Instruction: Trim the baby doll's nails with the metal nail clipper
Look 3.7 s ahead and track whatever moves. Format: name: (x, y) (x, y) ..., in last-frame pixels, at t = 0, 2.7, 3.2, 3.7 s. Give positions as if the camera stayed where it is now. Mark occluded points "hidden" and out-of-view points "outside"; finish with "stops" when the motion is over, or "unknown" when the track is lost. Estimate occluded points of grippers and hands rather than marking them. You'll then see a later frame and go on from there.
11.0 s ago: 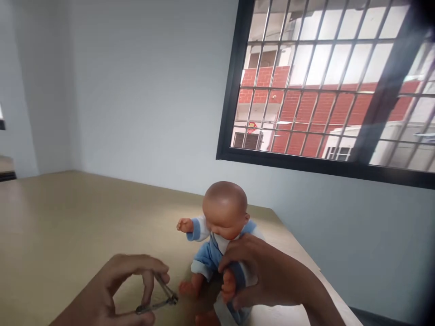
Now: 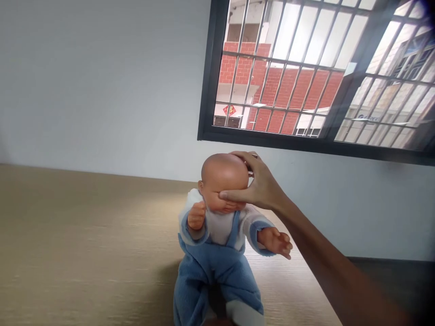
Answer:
metal nail clipper: hidden hidden (269, 237) (290, 281)

